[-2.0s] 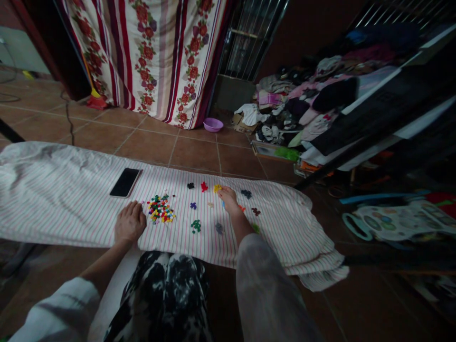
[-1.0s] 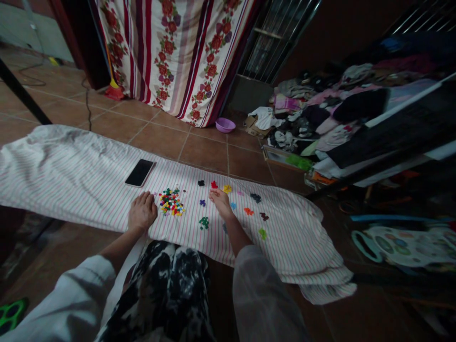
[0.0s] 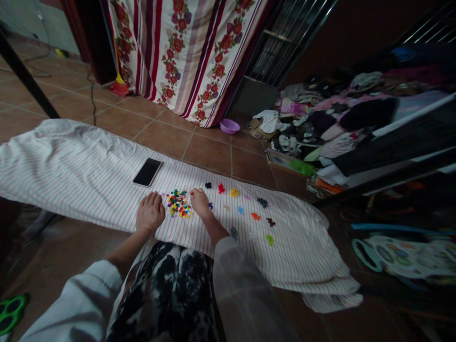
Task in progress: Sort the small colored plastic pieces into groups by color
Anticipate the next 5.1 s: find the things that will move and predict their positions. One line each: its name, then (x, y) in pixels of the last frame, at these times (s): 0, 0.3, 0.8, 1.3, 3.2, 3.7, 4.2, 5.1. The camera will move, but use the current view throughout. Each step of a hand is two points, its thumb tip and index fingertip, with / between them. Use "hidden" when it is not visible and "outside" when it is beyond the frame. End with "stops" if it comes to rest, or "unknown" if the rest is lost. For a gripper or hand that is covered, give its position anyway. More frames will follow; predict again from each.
small dark brown plastic piece: (191, 193) (191, 193) (195, 194) (205, 200) (273, 224) (272, 224) hidden hidden
right hand: (193, 196)/(188, 194) (194, 196)/(189, 195) (194, 193)/(192, 194) (204, 195)/(203, 199) (274, 225)/(272, 221) (274, 223)/(271, 220) unknown

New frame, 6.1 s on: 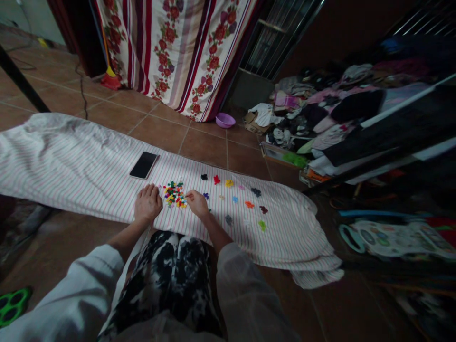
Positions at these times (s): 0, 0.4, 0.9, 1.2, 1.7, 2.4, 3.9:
small dark brown plastic piece: (185, 197) (190, 193) (205, 195) (229, 200) (259, 209) (265, 211) hidden
right hand: (188, 199)/(185, 198) (192, 197)/(188, 194) (205, 200)/(202, 197) (230, 203)/(228, 200) (262, 211)/(258, 208) (268, 212)/(263, 210) (240, 203)/(236, 200)

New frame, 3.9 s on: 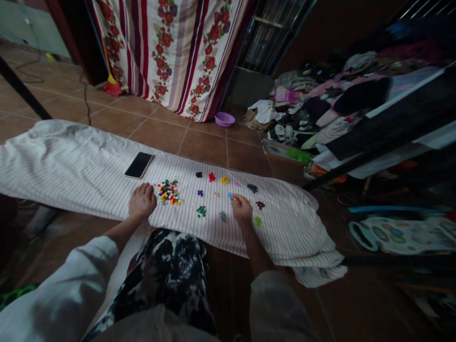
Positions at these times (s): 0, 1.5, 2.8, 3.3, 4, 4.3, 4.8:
small yellow plastic piece: hidden (184, 199) (226, 186) hidden hidden hidden hidden
right hand: (234, 199)/(231, 196) (187, 202)/(184, 201) (227, 188)/(224, 185) unknown

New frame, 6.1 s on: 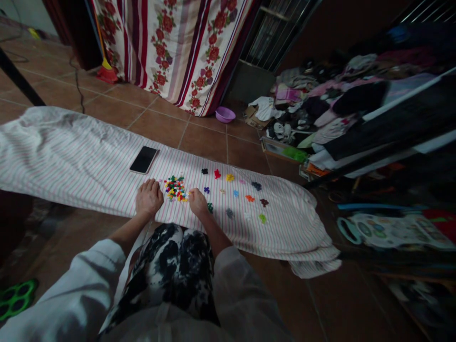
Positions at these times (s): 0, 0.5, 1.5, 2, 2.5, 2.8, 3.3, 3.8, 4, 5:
small yellow plastic piece: (190, 193) (191, 194) (220, 184) (232, 179) hidden hidden hidden hidden hidden hidden

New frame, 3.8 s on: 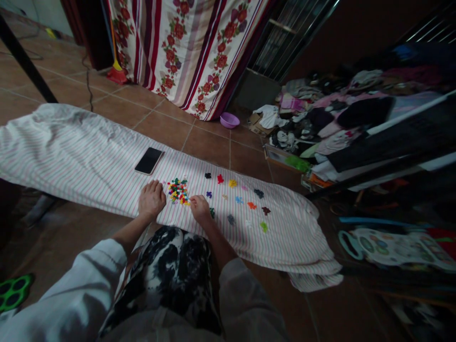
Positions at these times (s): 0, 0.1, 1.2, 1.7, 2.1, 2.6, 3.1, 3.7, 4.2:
small white plastic piece: (190, 199) (189, 200) (195, 195) (215, 204) (231, 211) (250, 220) (248, 221) hidden hidden

